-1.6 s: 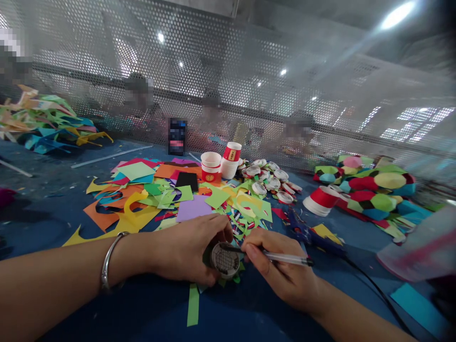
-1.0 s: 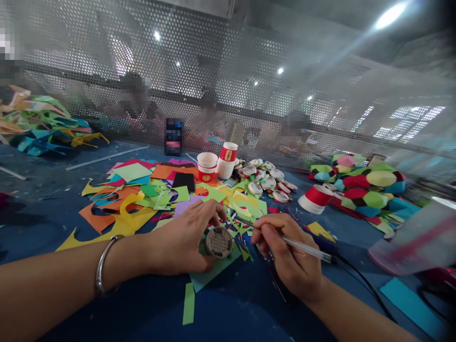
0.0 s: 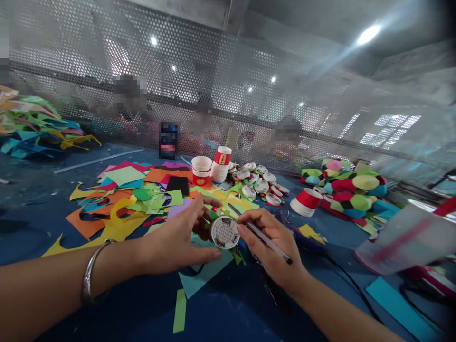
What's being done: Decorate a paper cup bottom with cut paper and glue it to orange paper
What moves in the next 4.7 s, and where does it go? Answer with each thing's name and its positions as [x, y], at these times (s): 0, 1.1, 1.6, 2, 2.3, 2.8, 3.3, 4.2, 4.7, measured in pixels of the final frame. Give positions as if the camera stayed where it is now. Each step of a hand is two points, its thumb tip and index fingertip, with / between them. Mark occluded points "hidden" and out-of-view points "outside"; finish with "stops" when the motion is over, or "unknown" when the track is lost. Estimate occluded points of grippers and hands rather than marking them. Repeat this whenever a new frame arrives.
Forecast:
round paper cup bottom: [225, 233] [210, 248] stops
clear pen with black tip: [264, 237] [258, 253] [251, 248] [253, 246] [252, 243] [246, 247] [246, 252] [251, 241] [246, 243]
left hand: [220, 254]/[221, 209] [207, 268]/[218, 224] [210, 267]/[221, 221] [209, 266]/[219, 224] [209, 265]/[219, 226] [210, 267]/[217, 228] [212, 268]/[217, 229] [208, 268]/[216, 232] [208, 267]/[216, 232]
right hand: [239, 227]/[240, 223] [236, 246]/[233, 251] [235, 247]/[234, 259] [235, 243]/[235, 254] [235, 238]/[234, 250] [226, 243]/[225, 253] [225, 249]/[226, 261] [236, 236]/[236, 248] [228, 238]/[229, 250]

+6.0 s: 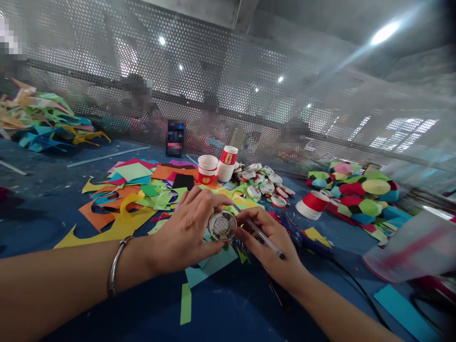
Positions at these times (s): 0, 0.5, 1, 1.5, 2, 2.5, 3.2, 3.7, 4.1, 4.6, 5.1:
round paper cup bottom: [222, 226] [225, 229] [221, 223] [224, 231] [222, 232] [221, 225] [232, 224] [247, 196] hidden hidden hidden
clear pen with black tip: [260, 234] [264, 233] [266, 231] [266, 232] [266, 232] [264, 231] [269, 231] [278, 197] [277, 198] [275, 198] [270, 236]
left hand: [223, 238]/[231, 205] [226, 233]/[222, 204] [225, 234]/[222, 215] [228, 240]/[224, 221] [228, 241]/[223, 225] [229, 233]/[220, 220] [215, 199]/[208, 197] [205, 227]/[216, 229] [211, 227]/[218, 231] [208, 216]/[210, 218] [195, 200]/[203, 199]
right hand: [235, 230]/[239, 221] [240, 229]/[241, 225] [244, 224]/[244, 221] [243, 226]/[243, 223] [244, 226]/[244, 224] [241, 230]/[243, 222] [245, 227]/[247, 224] [255, 194]/[258, 195] unknown

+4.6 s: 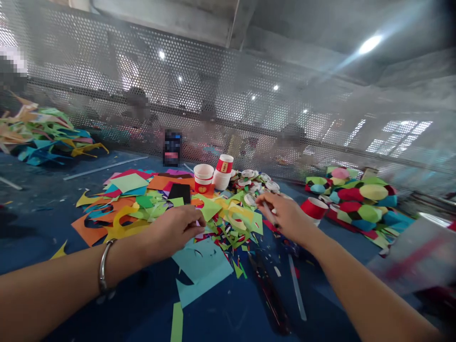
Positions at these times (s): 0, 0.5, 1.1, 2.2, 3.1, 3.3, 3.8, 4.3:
clear pen with black tip: [269, 208] [265, 248] stops
bottomless red paper cup: [203, 186] [203, 186] [203, 186] [204, 188] [206, 187] [209, 180] [240, 207] [228, 199]
bottomless red and white paper cup: [203, 173] [203, 173] [203, 173] [207, 175] [208, 175] [210, 174] [243, 205] [259, 186]
left hand: [202, 227]/[204, 230] [189, 212]/[197, 210] [207, 177]/[209, 172] [211, 177]/[214, 169] [215, 181]/[216, 172] [215, 180]/[216, 162] [241, 220]/[257, 188] [228, 212]/[238, 174]
right hand: [261, 207]/[256, 205] [264, 234]/[252, 238] [259, 230]/[257, 232] [256, 231]/[254, 235] [256, 232]/[253, 235] [256, 230]/[255, 234] [248, 223]/[240, 215] [273, 208]/[270, 201]

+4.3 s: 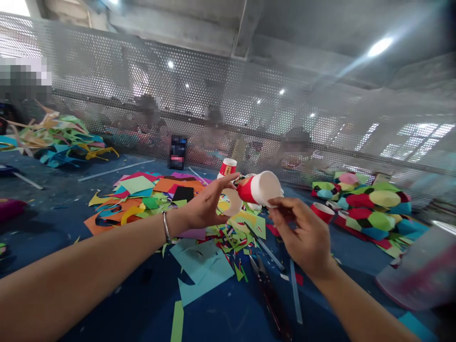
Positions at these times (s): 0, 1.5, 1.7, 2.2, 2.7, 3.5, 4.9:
bottomless red paper cup: [229, 201] [242, 205] [238, 202] [230, 210] [233, 211] [239, 206] [267, 216]
bottomless red and white paper cup: [259, 189] [323, 214] stops
blue hot glue gun: hidden hidden hidden hidden [302, 252] [301, 248] [291, 245]
left hand: [229, 214]/[239, 177] [250, 229]/[246, 182] [244, 221]/[244, 182] [234, 218]/[246, 196] [236, 225]/[244, 199] [230, 212]/[252, 198] [254, 220]/[272, 209]
right hand: [273, 211]/[271, 204] [256, 224]/[253, 227] [255, 224]/[249, 223] [258, 220]/[253, 215] [282, 217]/[289, 226] [320, 265]/[313, 254] [307, 254]/[297, 246]

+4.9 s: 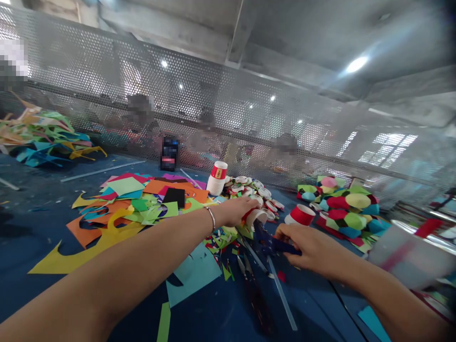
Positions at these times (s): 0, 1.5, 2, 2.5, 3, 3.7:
bottomless red paper cup: [254, 218] [264, 211] stops
light green paper rectangle: [243, 226] [243, 226] [243, 200] [240, 199] [238, 195] [241, 204]
yellow and green paper scraps: hidden [225, 223] [226, 206] [224, 205] [220, 197] [186, 178]
left hand: [242, 221]/[260, 210] [233, 213]/[232, 207] [228, 195]/[227, 191] [213, 199]/[216, 190] [213, 197]/[209, 194] [181, 175]/[180, 175]
right hand: [289, 253]/[281, 245] [265, 235]/[263, 234] [264, 223]/[263, 225] [255, 199]/[256, 204] [251, 198]/[251, 201] [258, 205]/[259, 210]

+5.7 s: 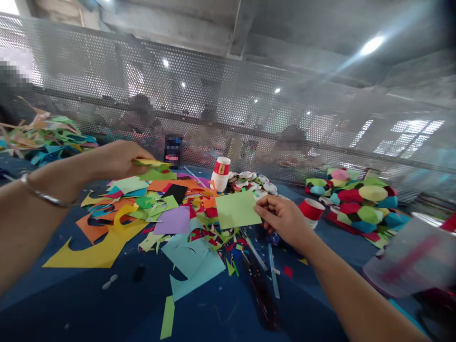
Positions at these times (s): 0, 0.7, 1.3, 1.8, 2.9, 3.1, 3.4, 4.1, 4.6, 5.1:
light green paper rectangle: [238, 210] [230, 216] [211, 205] [162, 203] stops
yellow and green paper scraps: hidden [139, 215] [163, 226] stops
red and white paper cup with gold label: [222, 170] [222, 170] [222, 170] [222, 170] [226, 144] [219, 142] [199, 185] [195, 187] [209, 207] [213, 205]
dark red-handled scissors: [259, 289] [259, 289] [259, 289] [259, 289] [259, 289] [259, 289] [259, 289] [256, 263] [233, 237] [214, 229]
right hand: [255, 208]/[257, 212] [244, 211]/[246, 217] [242, 211]/[243, 214] [240, 216]/[240, 220] [245, 220]/[245, 225] [244, 225]/[246, 231] [243, 256]/[255, 261] [250, 252]/[259, 255] [234, 223]/[241, 234] [215, 226]/[216, 233]

